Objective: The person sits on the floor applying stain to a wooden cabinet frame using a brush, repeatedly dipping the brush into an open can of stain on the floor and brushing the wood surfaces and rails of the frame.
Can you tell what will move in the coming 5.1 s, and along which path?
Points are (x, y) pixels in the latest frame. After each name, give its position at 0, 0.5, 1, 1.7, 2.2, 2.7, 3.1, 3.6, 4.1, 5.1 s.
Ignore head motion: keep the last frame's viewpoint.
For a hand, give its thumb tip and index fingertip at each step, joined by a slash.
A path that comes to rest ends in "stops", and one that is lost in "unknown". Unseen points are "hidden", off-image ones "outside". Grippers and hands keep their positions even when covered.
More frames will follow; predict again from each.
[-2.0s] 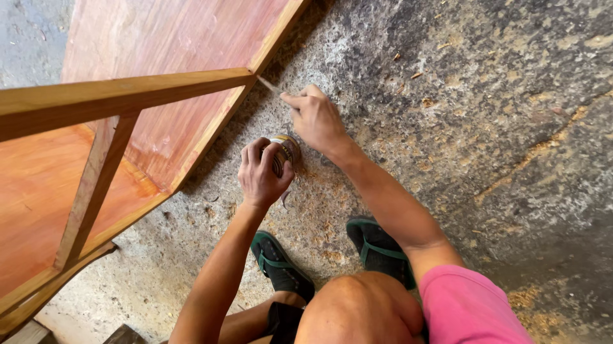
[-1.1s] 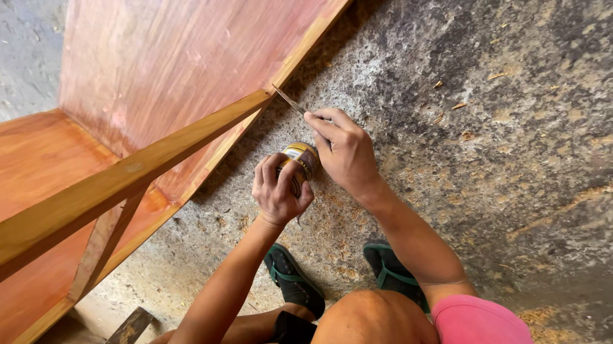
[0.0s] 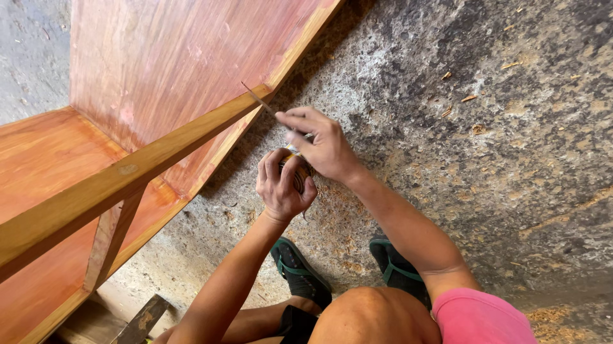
small stain can with yellow and white label: (298, 161) (305, 158) (300, 167) hidden hidden (311, 156) (304, 179) (270, 254) (319, 231) outside
knife-like applicator with dark handle: (271, 111) (302, 113) (268, 125) (201, 143) (186, 150) (343, 196) (395, 194) (368, 206) (361, 330) outside
left hand: (310, 173)/(298, 156) (309, 173)/(298, 155) (312, 169)/(298, 147) (317, 168)/(294, 138) (317, 165)/(301, 138) (313, 177)/(306, 137) (298, 197)/(303, 158) (269, 273)/(265, 246) (354, 228)/(349, 215) outside/(281, 333)
right hand: (290, 135)/(280, 119) (318, 124)/(305, 109) (284, 130)/(274, 115) (231, 166)/(206, 154) (222, 166)/(196, 157) (354, 203)/(341, 187) (397, 200)/(389, 186) (382, 219)/(369, 203) outside/(365, 341) outside

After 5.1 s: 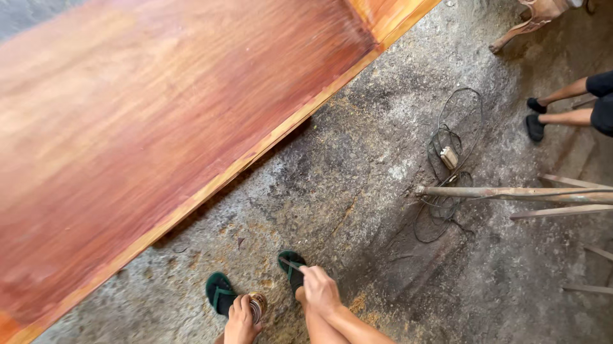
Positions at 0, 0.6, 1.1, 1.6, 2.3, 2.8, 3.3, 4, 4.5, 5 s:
small stain can with yellow and white label: (255, 306) hidden hidden hidden (471, 223) (536, 116) outside outside outside (529, 17)
knife-like applicator with dark handle: (297, 267) (395, 317) (386, 300) (376, 280) (508, 186) outside hidden hidden hidden hidden
left hand: (263, 320)/(250, 287) (231, 332)/(185, 314) unknown
right hand: (307, 277)/(303, 266) (394, 305)/(396, 303) unknown

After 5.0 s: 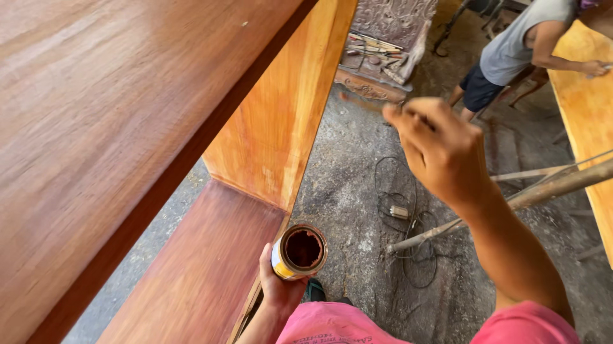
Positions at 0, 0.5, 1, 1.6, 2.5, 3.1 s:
small stain can with yellow and white label: (299, 252) (297, 263) (288, 262) stops
knife-like applicator with dark handle: (378, 109) (422, 15) (383, 30) (372, 15) (383, 28) (396, 35)
left hand: (266, 245)/(297, 233) (264, 256)/(291, 243) stops
right hand: (396, 122)/(388, 109) (422, 25)/(398, 2) (402, 32)/(378, 12) (415, 18)/(393, 5) (392, 46)/(374, 29) (384, 51)/(375, 37)

